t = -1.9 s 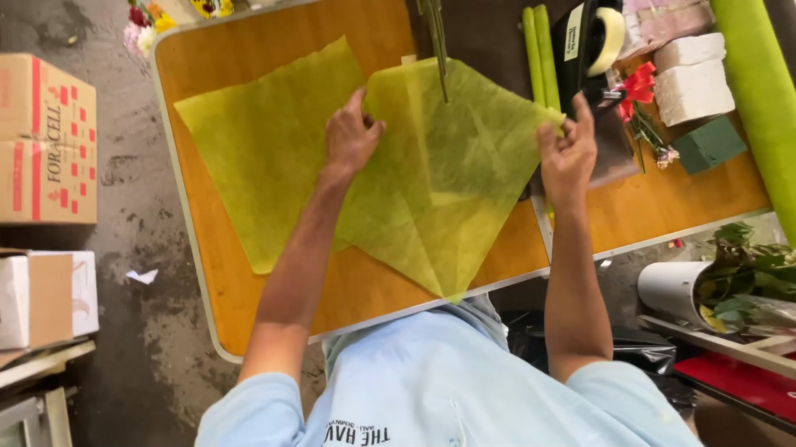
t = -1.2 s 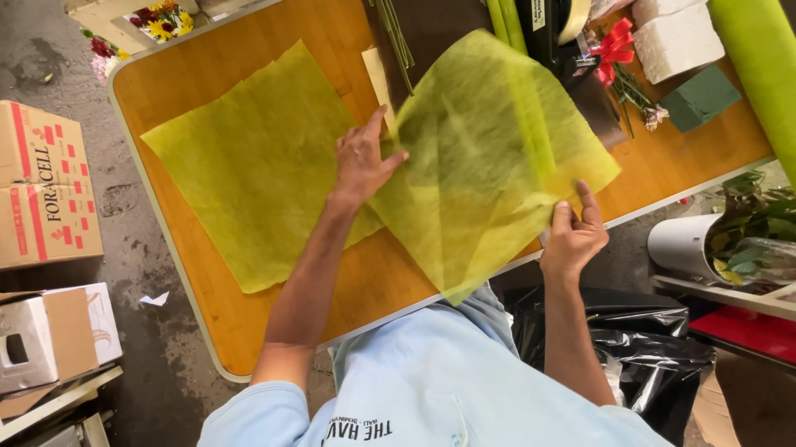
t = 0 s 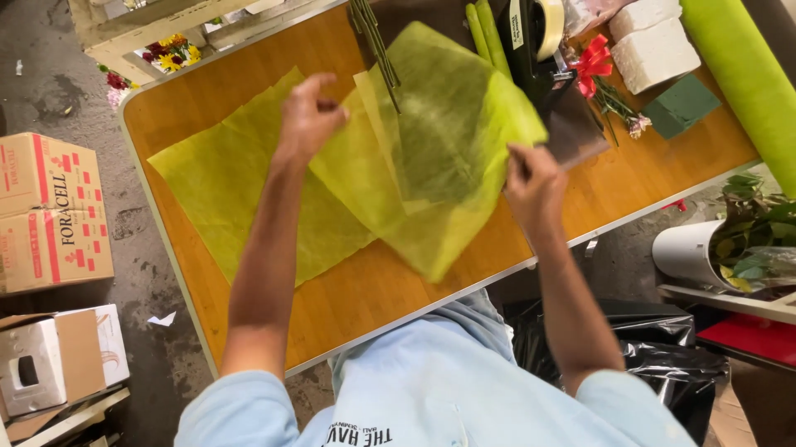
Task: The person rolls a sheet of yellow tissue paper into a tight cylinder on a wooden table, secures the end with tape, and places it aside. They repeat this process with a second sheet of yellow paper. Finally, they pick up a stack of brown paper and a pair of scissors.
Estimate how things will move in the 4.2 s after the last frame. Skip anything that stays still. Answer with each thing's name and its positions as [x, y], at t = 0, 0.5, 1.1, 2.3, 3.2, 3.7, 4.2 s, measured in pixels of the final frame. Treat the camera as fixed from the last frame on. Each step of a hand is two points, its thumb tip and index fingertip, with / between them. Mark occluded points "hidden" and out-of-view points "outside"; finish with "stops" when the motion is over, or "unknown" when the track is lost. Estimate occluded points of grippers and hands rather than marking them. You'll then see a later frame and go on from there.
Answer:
yellow-green tissue paper sheet: [425, 149] [437, 145] [421, 149] [270, 195] [252, 217] [250, 218] [268, 213]
left hand: [345, 117]/[332, 76] [356, 193]/[328, 151] [348, 207]/[343, 165] [282, 293]/[249, 272] [269, 293]/[240, 281] [264, 310]/[237, 300] [301, 307]/[268, 304]
right hand: [514, 159]/[509, 147] [537, 115]/[540, 100] [517, 205]/[518, 197] [392, 134]/[389, 131] [333, 247]/[294, 250] [363, 226]/[327, 210] [377, 210]/[352, 209]

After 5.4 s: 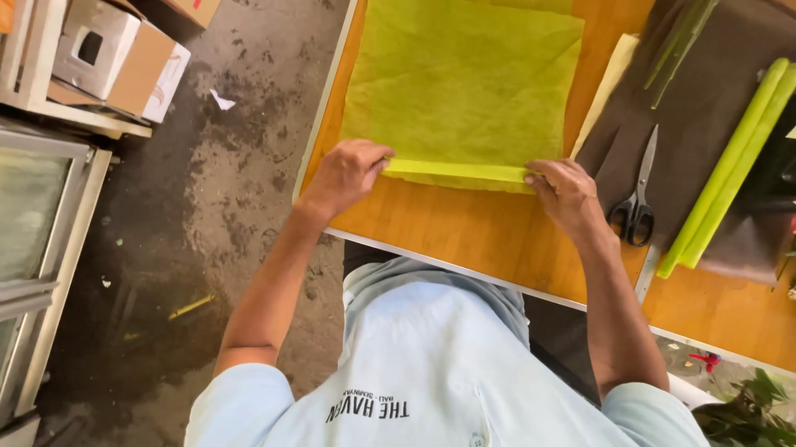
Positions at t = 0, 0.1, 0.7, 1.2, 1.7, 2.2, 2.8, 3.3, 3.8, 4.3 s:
yellow-green tissue paper sheet: [460, 89] [460, 90] [466, 103] [464, 109] stops
left hand: [385, 164]/[392, 159] [384, 160]/[390, 155] [386, 166]/[389, 166] [382, 164]/[393, 169] [382, 177]/[390, 176] [391, 177]/[387, 171] [388, 162]/[386, 162] [386, 157]/[393, 161] [392, 168]/[390, 162] [392, 156]/[388, 157]
right hand: [528, 179]/[527, 169] [522, 176]/[521, 172] [522, 188]/[522, 185] [533, 192]/[520, 191] [531, 196]/[520, 196] [516, 185]/[518, 187] [528, 182]/[524, 189] [523, 185]/[513, 186] [519, 183]/[517, 184] [516, 185]/[518, 184]

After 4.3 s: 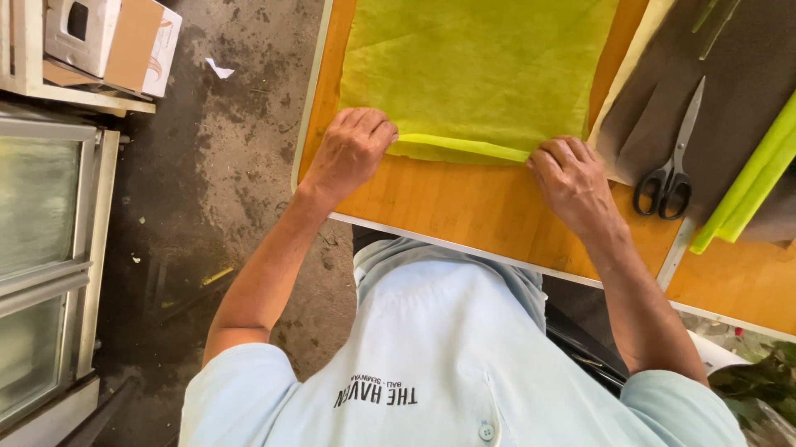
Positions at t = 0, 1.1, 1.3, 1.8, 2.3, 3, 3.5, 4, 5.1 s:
yellow-green tissue paper sheet: [473, 79] [477, 74] [477, 74] [478, 76] [475, 71] [474, 66] [475, 61] [475, 63] [472, 71]
left hand: [392, 135]/[387, 137] [386, 142]/[393, 133] [382, 139]/[395, 138] [393, 143]/[394, 142] [390, 134]/[399, 131] [402, 132]/[400, 133] [410, 126]/[409, 127] [412, 121]/[417, 121] [415, 123]/[417, 121]
right hand: [530, 160]/[533, 160] [547, 152]/[538, 151] [549, 155]/[540, 158] [542, 161]/[538, 158] [543, 146]/[542, 148] [529, 146]/[533, 144] [540, 137]/[536, 137] [529, 139]/[528, 140] [533, 138]/[528, 135]

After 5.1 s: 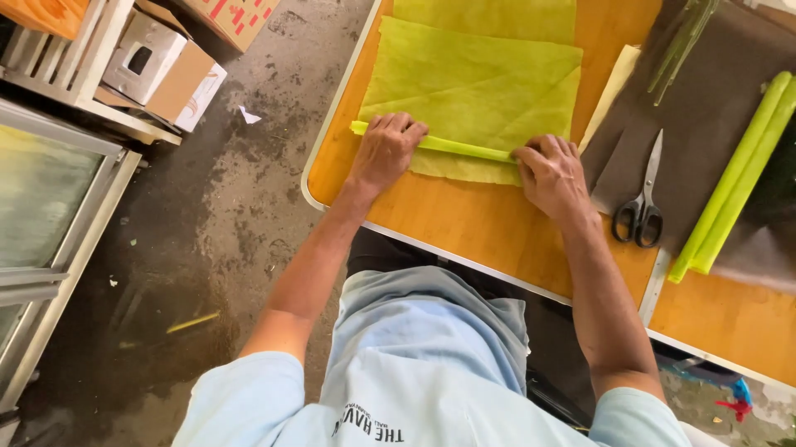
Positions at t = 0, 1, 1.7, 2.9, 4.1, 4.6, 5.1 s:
left hand: [419, 137]/[421, 135] [425, 145]/[424, 136] [425, 121]/[421, 121] [427, 129]/[427, 119] [432, 113]/[437, 105] [437, 123]/[435, 111] [440, 109]/[440, 104]
right hand: [520, 159]/[516, 156] [513, 154]/[515, 148] [524, 141]/[518, 139] [517, 138]/[516, 131] [524, 129]/[518, 127] [517, 135]/[517, 128] [526, 126]/[519, 125]

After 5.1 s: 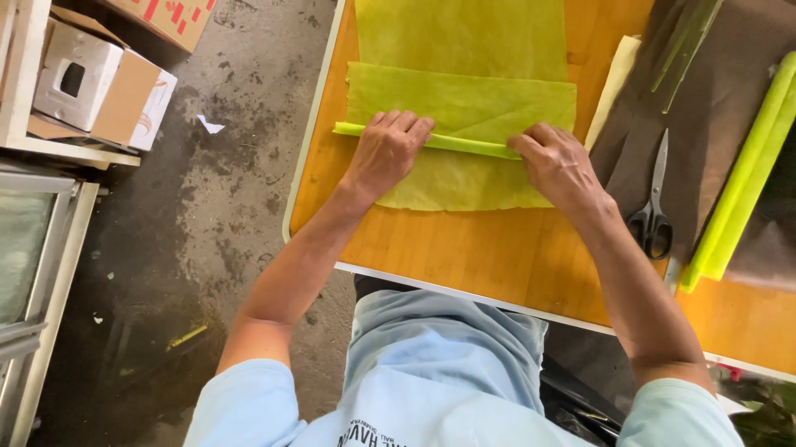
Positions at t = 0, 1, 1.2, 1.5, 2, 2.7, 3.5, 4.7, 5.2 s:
yellow-green tissue paper sheet: [460, 118] [458, 123] [465, 122] [462, 126] [462, 129] [459, 129] [453, 129] [457, 132] [460, 134]
left hand: [427, 137]/[427, 131] [424, 130]/[423, 129] [428, 138]/[422, 128] [424, 134]/[420, 131] [419, 131]/[421, 129] [417, 124]/[421, 123] [417, 122]/[421, 120] [422, 118]/[421, 117] [425, 130]/[426, 121]
right hand: [524, 147]/[515, 148] [502, 162]/[506, 154] [509, 158]/[509, 152] [517, 151]/[511, 146] [507, 158]/[511, 155] [507, 155]/[506, 152] [505, 151]/[507, 148] [505, 159]/[510, 152] [514, 147]/[513, 144]

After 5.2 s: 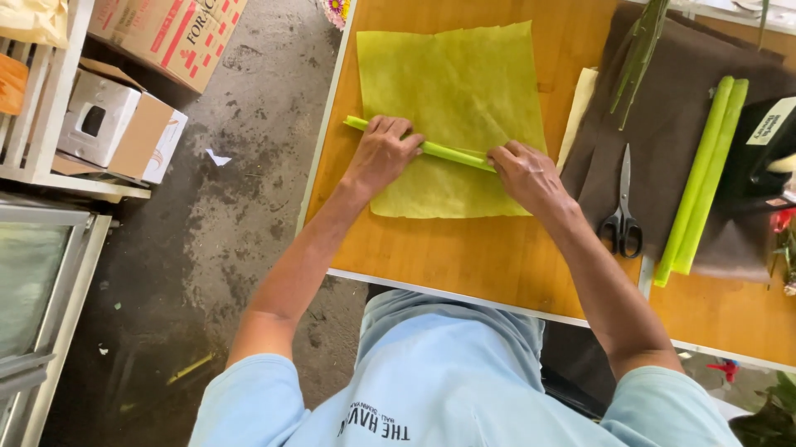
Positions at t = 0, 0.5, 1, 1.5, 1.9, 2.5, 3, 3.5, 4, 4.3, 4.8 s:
yellow-green tissue paper sheet: [448, 153] [451, 152] [457, 146] [485, 159] [494, 164] [490, 167] [472, 102] [455, 51] [473, 70] [488, 47] [500, 69]
left hand: [417, 151]/[417, 143] [425, 152]/[429, 138] [452, 156]/[445, 145] [478, 166]/[480, 172] [502, 162]/[505, 174] [501, 179]/[494, 179] [479, 83]/[490, 101] [454, 22]/[472, 27] [475, 43]/[492, 33] [486, 17]/[510, 5] [496, 16]/[521, 1]
right hand: [495, 161]/[494, 159] [492, 162]/[494, 160] [509, 160]/[507, 153] [589, 137]/[592, 104] [591, 119]/[608, 103] [569, 98]/[558, 103] [538, 123]/[511, 101] [471, 194]/[477, 167] [476, 189]/[493, 165] [492, 180]/[502, 158] [489, 191]/[505, 168]

